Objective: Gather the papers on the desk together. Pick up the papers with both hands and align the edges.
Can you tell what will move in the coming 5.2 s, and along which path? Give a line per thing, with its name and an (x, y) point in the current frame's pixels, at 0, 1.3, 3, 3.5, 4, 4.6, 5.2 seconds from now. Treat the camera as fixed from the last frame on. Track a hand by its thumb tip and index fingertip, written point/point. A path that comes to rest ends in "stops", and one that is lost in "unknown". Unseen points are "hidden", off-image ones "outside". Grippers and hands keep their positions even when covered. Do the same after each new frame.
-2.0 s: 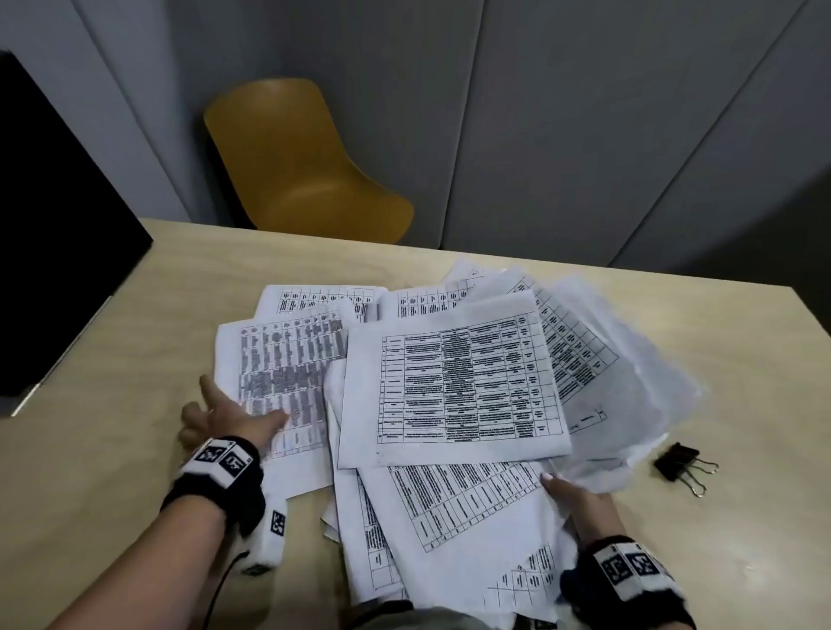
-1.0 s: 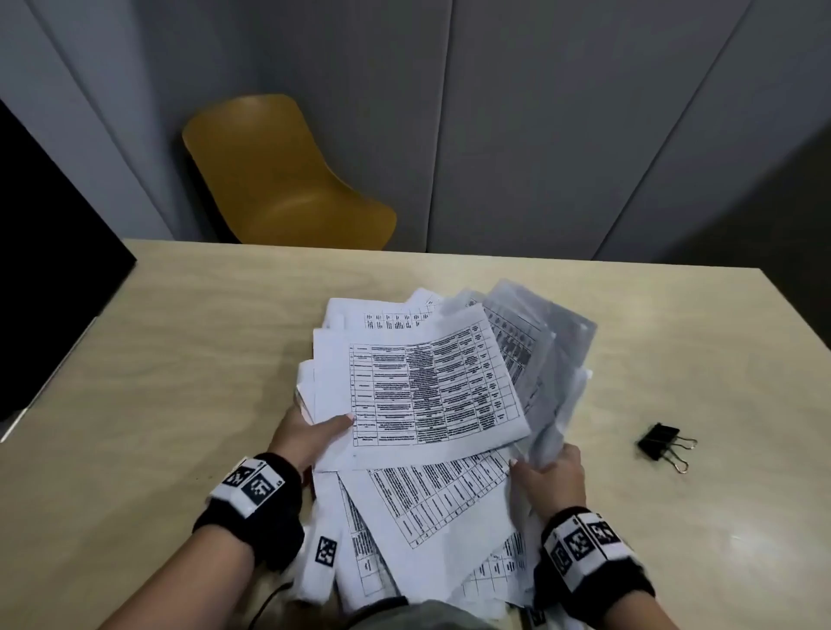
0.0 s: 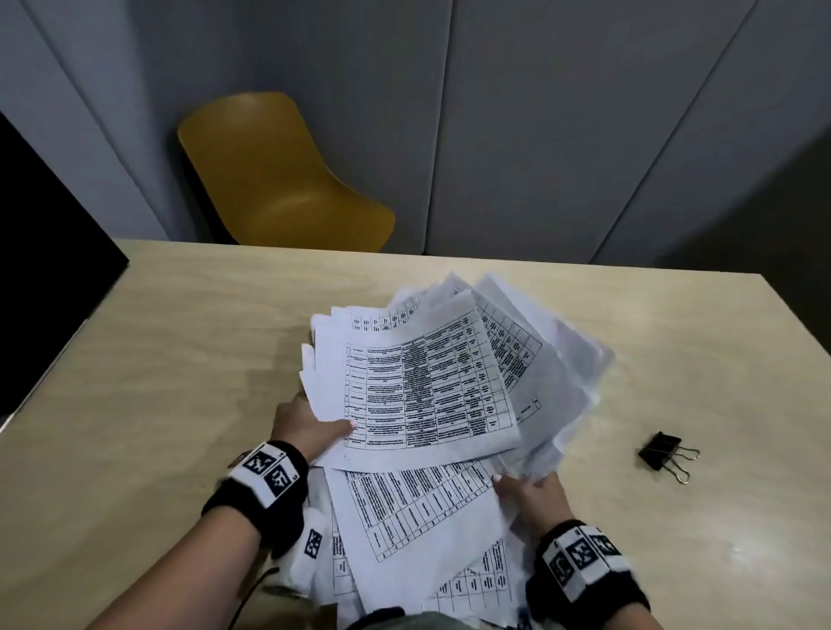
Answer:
stack of printed white papers: (435, 435) (418, 444) (436, 276) (440, 300) (451, 299) (446, 317) (450, 265)
left hand: (351, 424)/(328, 402) (323, 448)/(321, 434) (330, 385)/(320, 365) (323, 420)/(333, 376) (324, 374)/(325, 368) (347, 386)/(337, 368) (345, 390)/(330, 355)
right hand: (494, 480)/(502, 468) (488, 445)/(478, 457) (520, 378)/(509, 354) (544, 388)/(531, 350) (584, 426)/(526, 379) (495, 407)/(499, 412) (532, 389)/(523, 377)

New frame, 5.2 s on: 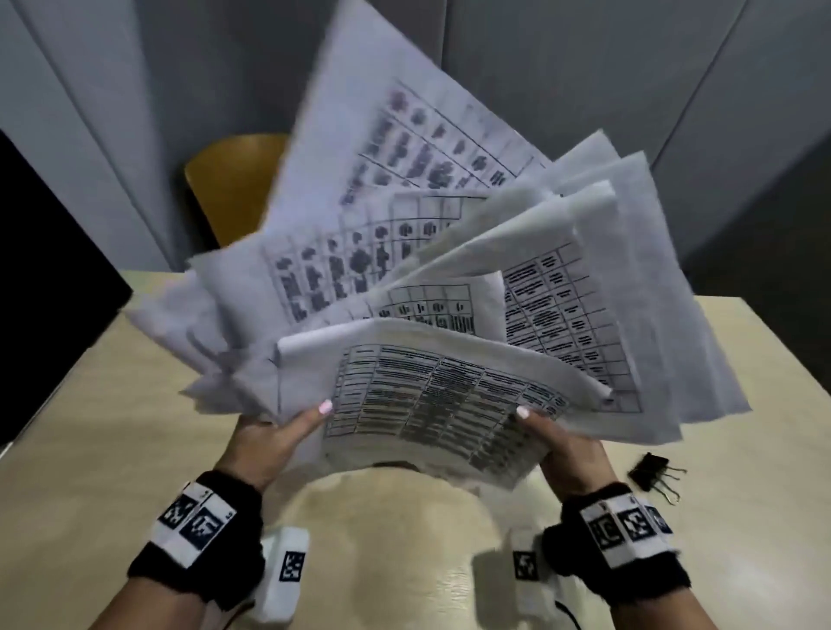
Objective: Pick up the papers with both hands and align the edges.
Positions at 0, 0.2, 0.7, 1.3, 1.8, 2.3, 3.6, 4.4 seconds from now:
stack of printed white papers: (435, 292) (431, 327) (440, 366) (441, 341) (446, 369) (441, 362) (433, 335) (434, 357)
left hand: (336, 411)/(322, 379) (329, 440)/(329, 398) (344, 419)/(320, 397) (325, 447)/(321, 403) (333, 459)/(330, 397) (339, 442)/(328, 390) (229, 347)/(272, 339) (270, 413)/(271, 403)
right hand: (513, 408)/(509, 398) (507, 429)/(500, 402) (510, 444)/(497, 420) (526, 419)/(507, 392) (520, 436)/(498, 391) (497, 423)/(507, 397) (495, 387)/(504, 383) (509, 408)/(500, 392)

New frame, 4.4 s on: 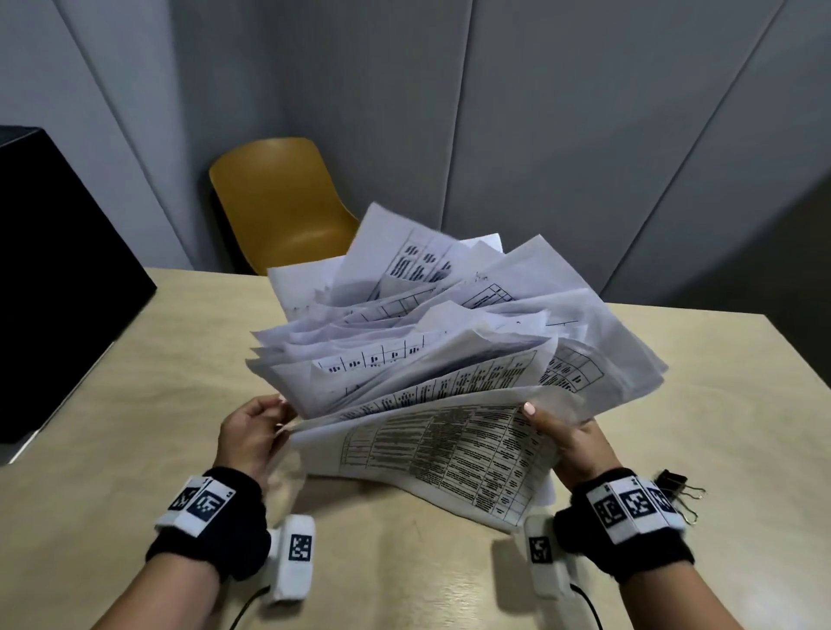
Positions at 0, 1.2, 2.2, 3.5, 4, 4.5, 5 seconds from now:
stack of printed white papers: (452, 364) (449, 376) (446, 359) (431, 388) (410, 399) (430, 399) (438, 362)
left hand: (288, 413)/(289, 402) (358, 407)/(352, 383) (369, 400)/(357, 373) (350, 397)/(356, 369) (362, 411)/(367, 376) (338, 402)/(348, 384) (346, 398)/(341, 372)
right hand: (527, 418)/(517, 401) (512, 437)/(513, 415) (511, 417)/(517, 396) (472, 348)/(466, 344) (401, 355)/(396, 346) (517, 435)/(541, 388) (499, 420)/(514, 392)

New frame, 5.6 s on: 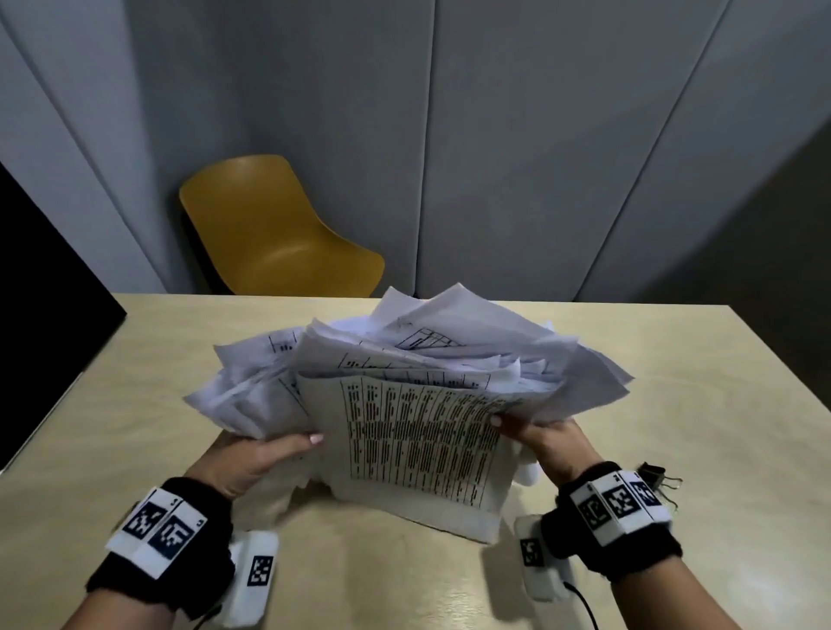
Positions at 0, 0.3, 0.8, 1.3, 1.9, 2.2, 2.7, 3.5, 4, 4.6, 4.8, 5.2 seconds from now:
stack of printed white papers: (413, 403) (421, 376) (428, 393) (418, 372) (397, 384) (395, 390) (389, 379) (404, 396) (411, 402) (429, 405) (416, 410) (408, 400)
left hand: (320, 454)/(321, 403) (332, 439)/(324, 397) (345, 468)/(326, 397) (342, 399)/(328, 361) (301, 394)/(290, 356) (303, 391)/(292, 364) (300, 394)/(296, 370) (309, 400)/(319, 380) (317, 402)/(336, 379) (341, 402)/(337, 386) (327, 410)/(341, 402) (314, 417)/(313, 411)
right hand: (488, 431)/(489, 399) (489, 425)/(498, 391) (518, 461)/(496, 405) (484, 389)/(491, 362) (501, 462)/(494, 443) (523, 459)/(520, 459) (532, 407)/(538, 411) (551, 400)/(560, 383) (600, 369)/(578, 347) (565, 353)/(576, 334) (531, 360)/(533, 347) (487, 453)/(512, 364)

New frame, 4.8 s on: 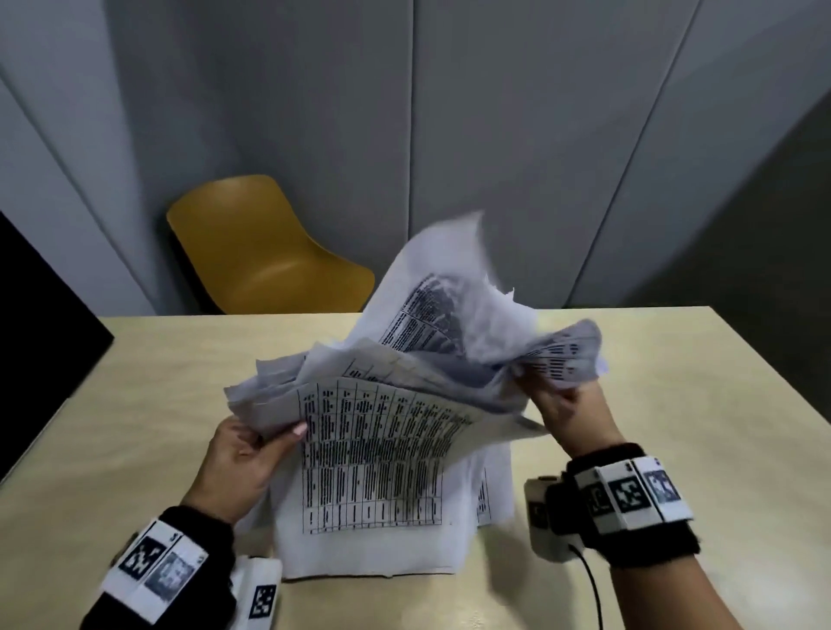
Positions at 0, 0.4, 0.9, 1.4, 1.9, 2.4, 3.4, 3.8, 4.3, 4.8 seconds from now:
stack of printed white papers: (396, 422) (390, 413) (390, 420) (407, 372) (401, 391) (402, 386) (398, 415) (401, 370) (374, 403) (375, 397)
left hand: (309, 426)/(321, 417) (295, 433)/(295, 427) (296, 428)/(288, 395) (319, 405)/(309, 383) (322, 439)/(309, 399) (278, 338)/(302, 277) (287, 505)/(297, 406) (333, 420)/(322, 404) (315, 423)/(290, 388) (289, 415)/(282, 387)
right hand: (509, 369)/(509, 355) (468, 463)/(495, 373) (478, 527)/(434, 441) (457, 421)/(464, 386) (459, 455)/(449, 415) (467, 424)/(473, 382) (488, 409)/(480, 396) (475, 396)/(478, 383) (453, 462)/(444, 420) (525, 421)/(525, 408)

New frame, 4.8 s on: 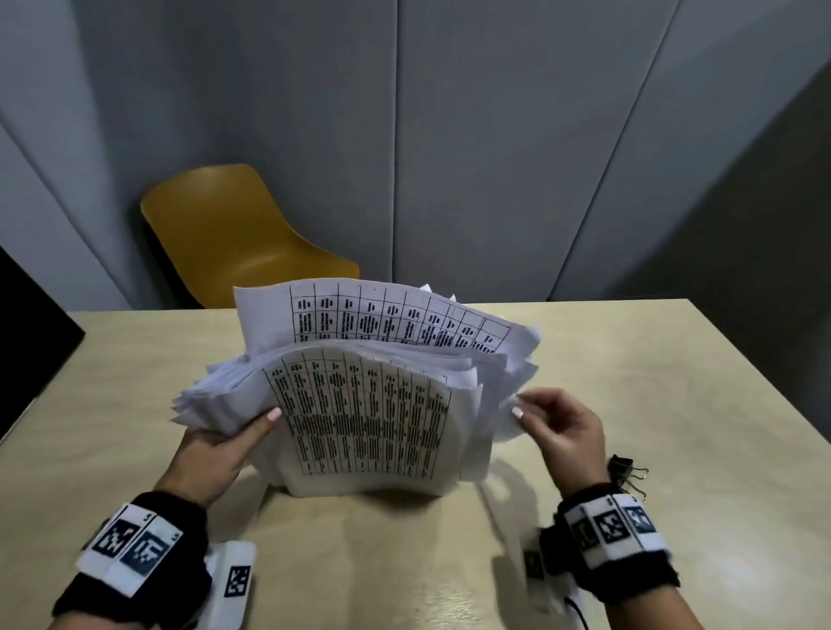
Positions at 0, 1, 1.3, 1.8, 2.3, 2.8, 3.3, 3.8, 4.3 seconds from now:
stack of printed white papers: (361, 392) (356, 398) (356, 397) (344, 402) (351, 399) (380, 418) (376, 422) (374, 413) (371, 416)
left hand: (272, 412)/(264, 384) (278, 417)/(271, 391) (283, 414)/(267, 387) (280, 408)/(274, 394) (272, 403)/(268, 394) (295, 484)/(299, 410) (303, 460)/(279, 366) (319, 439)/(269, 356) (309, 426)/(240, 330)
right hand: (511, 414)/(511, 401) (479, 285)/(436, 290) (490, 242)/(457, 256) (376, 302)/(382, 214) (499, 380)/(438, 348) (442, 438)/(443, 391) (454, 428)/(457, 368) (456, 423)/(477, 361) (431, 411)/(466, 344)

